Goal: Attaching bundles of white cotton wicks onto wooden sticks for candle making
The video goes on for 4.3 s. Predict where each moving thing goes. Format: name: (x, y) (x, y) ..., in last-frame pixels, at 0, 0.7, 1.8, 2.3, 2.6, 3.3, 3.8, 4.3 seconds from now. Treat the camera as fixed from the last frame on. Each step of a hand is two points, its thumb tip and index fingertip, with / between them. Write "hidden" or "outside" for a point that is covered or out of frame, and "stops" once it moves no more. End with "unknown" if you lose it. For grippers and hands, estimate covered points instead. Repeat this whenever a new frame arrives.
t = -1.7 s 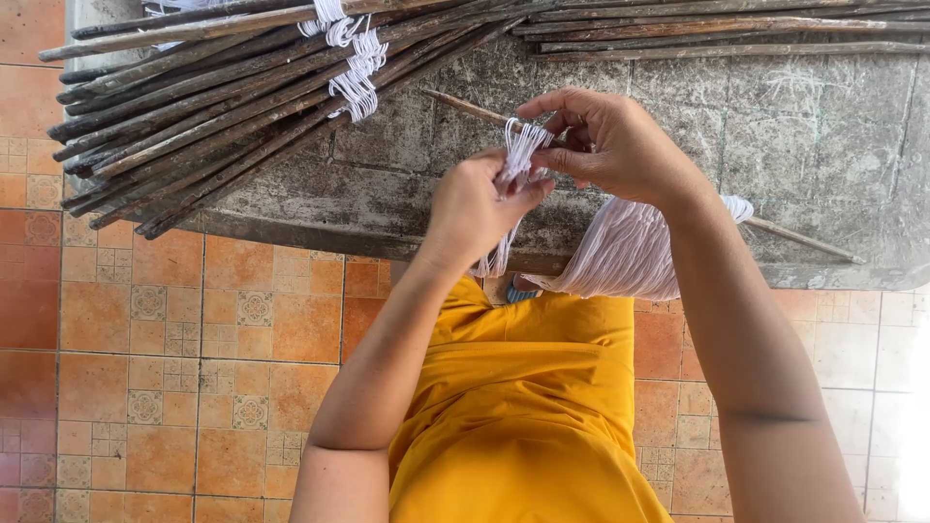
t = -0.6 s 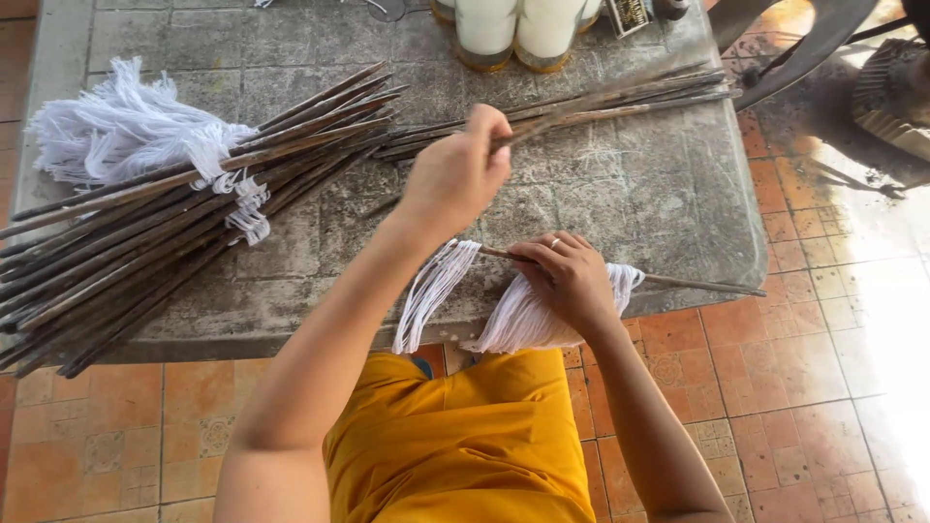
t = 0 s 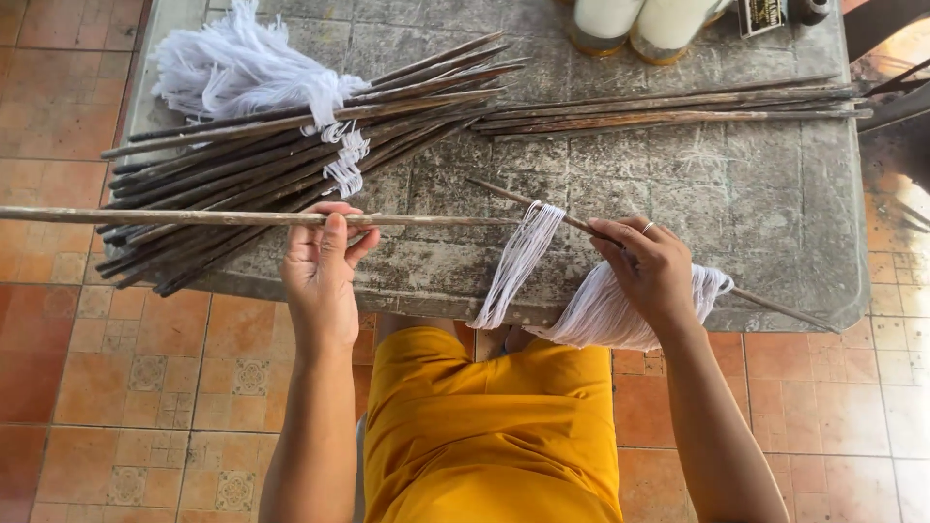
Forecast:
wooden stick loaded with a thick row of white wicks: (650, 256) (639, 253) (602, 218) stops
long wooden stick: (262, 218) (282, 231) hidden (204, 114) (167, 170) (246, 73) (288, 126) (289, 124)
small bundle of white cotton wicks: (517, 261) (522, 275) (156, 25) (282, 99) (255, 126) (188, 19) (281, 88) (281, 88)
left hand: (330, 219)/(342, 214) (410, 236)/(414, 227) outside (219, 103)/(250, 95) (212, 163)/(211, 129) (260, 75)/(263, 81) (320, 138)/(287, 101) (312, 156)/(283, 142)
right hand: (595, 240)/(591, 226) (569, 244)/(561, 232) (515, 219)/(511, 207) (374, 95)/(351, 61) (354, 136)/(332, 107) (352, 114)/(345, 99) (369, 124)/(360, 93) (384, 111)/(385, 109)

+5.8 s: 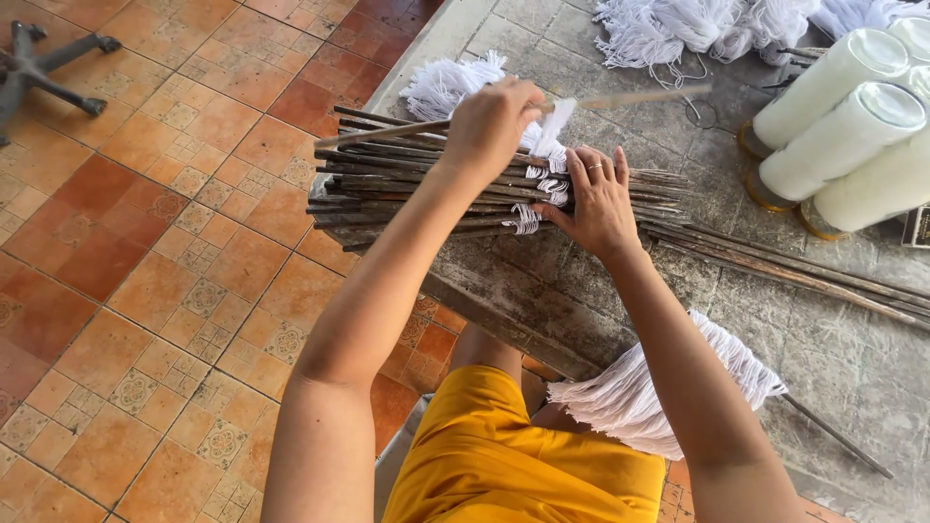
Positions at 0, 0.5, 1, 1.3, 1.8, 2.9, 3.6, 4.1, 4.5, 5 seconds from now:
wooden stick loaded with a thick row of white wicks: (719, 346) (719, 346) (719, 346) (719, 346) (719, 346) (719, 346) (719, 346) (727, 366) (739, 423) (731, 353)
long wooden stick: (520, 115) (513, 77) (501, 15) (541, 45) (535, 82) hidden hidden hidden hidden hidden
small bundle of white cotton wicks: (548, 128) (507, 65) (533, 90) (544, 123) (560, 115) hidden hidden hidden hidden hidden
pile of wooden sticks with attached wicks: (497, 186) (497, 186) (497, 186) (497, 186) (497, 186) (497, 186) (503, 205) (506, 208) (496, 200) (515, 200)
left hand: (538, 112)/(541, 113) (516, 1)/(517, 15) outside (562, 30)/(553, 53) (575, 19)/(586, 22) (538, 18)/(540, 15) (554, 223)/(532, 186) (599, 262)/(609, 211) (566, 247)/(595, 199) (555, 217)/(572, 202)
right hand: (533, 208)/(568, 149) (540, 209)/(569, 151) (541, 210)/(573, 155) (541, 209)/(573, 155) (541, 208)/(572, 156) (543, 216)/(565, 162) (772, 358)/(789, 328) (822, 442)/(812, 423) (877, 491)/(875, 479) (834, 427)/(824, 407)

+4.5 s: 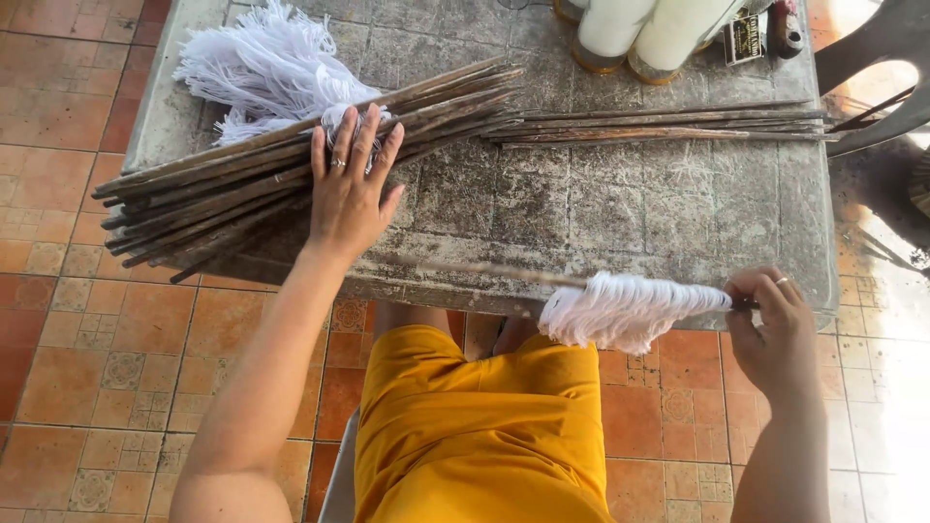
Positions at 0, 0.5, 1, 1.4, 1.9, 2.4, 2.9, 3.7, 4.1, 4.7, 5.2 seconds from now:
wooden stick loaded with a thick row of white wicks: (625, 291) (606, 229) (589, 237) (575, 227) (566, 222) (562, 222) (560, 222) (562, 217) (575, 238) (560, 224) (565, 219)
small bundle of white cotton wicks: hidden hidden hidden hidden (518, 260) (515, 258) (511, 259) (484, 251) (479, 278) (480, 263) (476, 302)
left hand: (407, 186)/(401, 127) (351, 162)/(361, 140) (492, 248)/(509, 247) (535, 241)/(536, 235) (521, 234)/(526, 225) (514, 238)/(521, 225) (520, 234)/(525, 215) (466, 282)/(458, 273) (492, 242)/(505, 229) (501, 232)/(511, 230) (465, 385)/(459, 418)
right hand: (735, 306)/(729, 296) (695, 263)/(683, 248) (556, 241)/(564, 224) (542, 235)/(551, 204) (552, 236)/(545, 197) (544, 235)/(538, 201) (532, 232)/(529, 206) (546, 222)/(528, 204) (505, 223)/(507, 198) (499, 227)/(486, 205) (513, 226)/(508, 211)

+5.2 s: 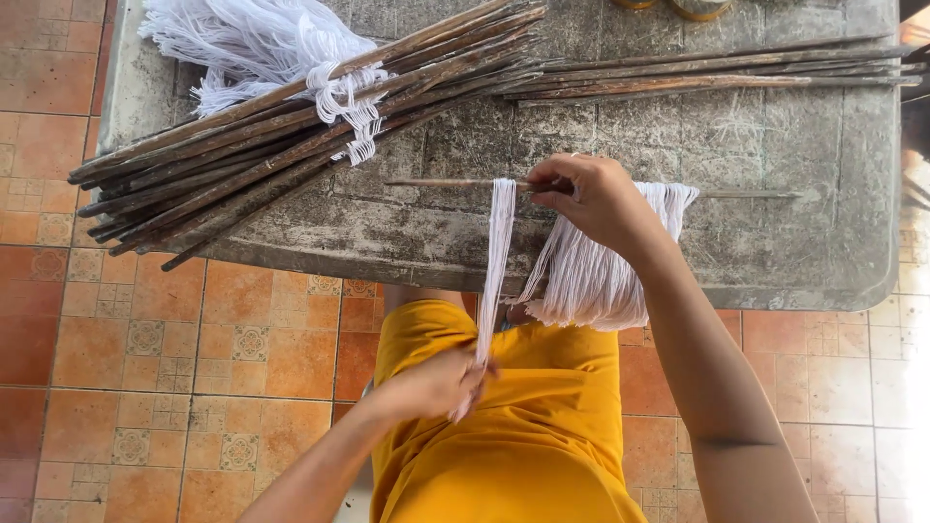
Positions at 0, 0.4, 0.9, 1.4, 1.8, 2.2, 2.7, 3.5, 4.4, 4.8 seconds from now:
wooden stick loaded with a thick row of white wicks: (593, 189) (585, 199) (573, 195) (599, 193) stops
small bundle of white cotton wicks: (493, 283) (488, 242) (488, 237) (505, 234) (503, 235) (509, 245) (504, 237) (513, 230) (513, 230) (508, 238)
left hand: (483, 374)/(478, 408) (438, 173)/(450, 164) (433, 167)/(460, 168) (486, 223)/(502, 195) (504, 213)/(503, 204) (500, 313)/(521, 326) (513, 233)/(495, 199) (502, 243)/(490, 226) (502, 298)/(506, 298) (492, 335)/(467, 349)
right hand: (535, 201)/(529, 184) (504, 205)/(501, 176) (572, 227)/(556, 177) (515, 191)/(509, 171) (509, 197)/(507, 173) (516, 190)/(514, 171) (511, 194)/(509, 168) (512, 185)/(511, 163) stops

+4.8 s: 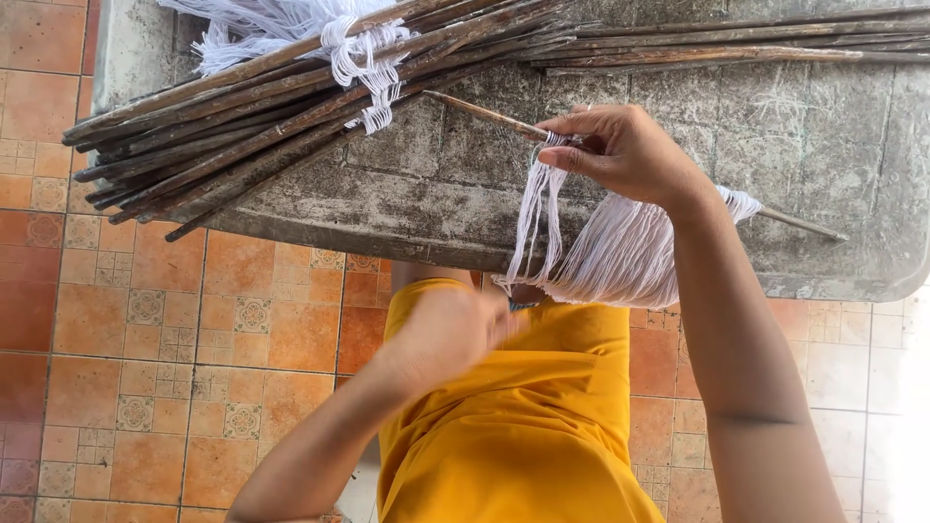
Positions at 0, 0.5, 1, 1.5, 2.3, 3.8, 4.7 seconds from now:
left hand: (516, 317)/(487, 331) (543, 198)/(528, 165) (528, 184)/(526, 180) (528, 182)/(525, 176) (531, 178)/(531, 178) (525, 174)/(515, 173) (543, 178)/(537, 182)

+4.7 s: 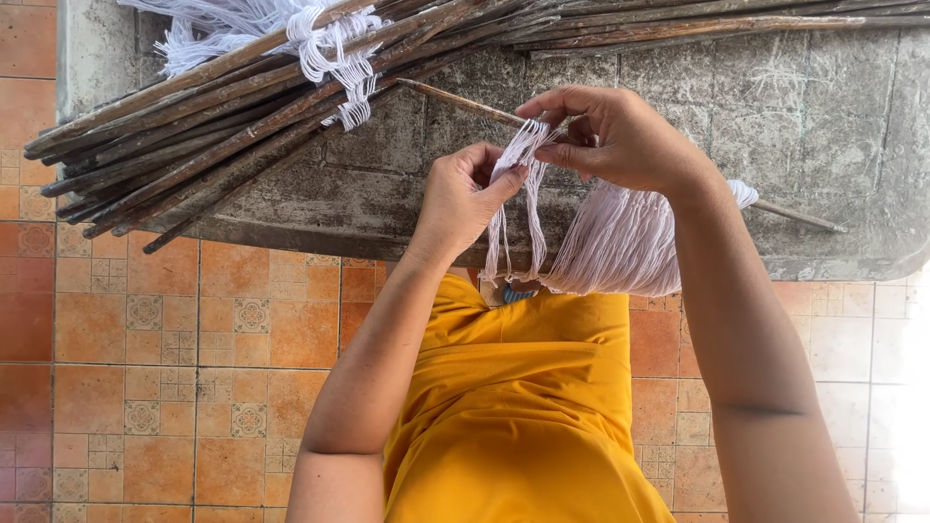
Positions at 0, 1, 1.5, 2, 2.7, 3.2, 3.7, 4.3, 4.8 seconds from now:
wooden stick loaded with a thick row of white wicks: (622, 155) (623, 158) (621, 157) (622, 160) (616, 168) (721, 172) (762, 183) (768, 206) (732, 196)
small bundle of white cotton wicks: (510, 200) (507, 201) (503, 198) (502, 197) (500, 206) (569, 203) (552, 233) stops
long wooden stick: hidden hidden hidden hidden hidden hidden (789, 18) outside (445, 24)
left hand: (527, 171)/(521, 176) (518, 162)/(511, 167) (514, 157)/(507, 162) (514, 155)/(506, 169) (451, 105)/(478, 95) (585, 299)/(544, 284) (690, 50)/(699, 29) (664, 41)/(677, 41) (521, 92)/(510, 63)
right hand: (539, 161)/(519, 117) (539, 159)/(520, 120) (543, 158)/(522, 118) (546, 160)/(529, 119) (583, 187)/(582, 136) (652, 159)/(620, 130) (689, 165)/(677, 142) (680, 183)/(676, 160) (664, 177)/(658, 159)

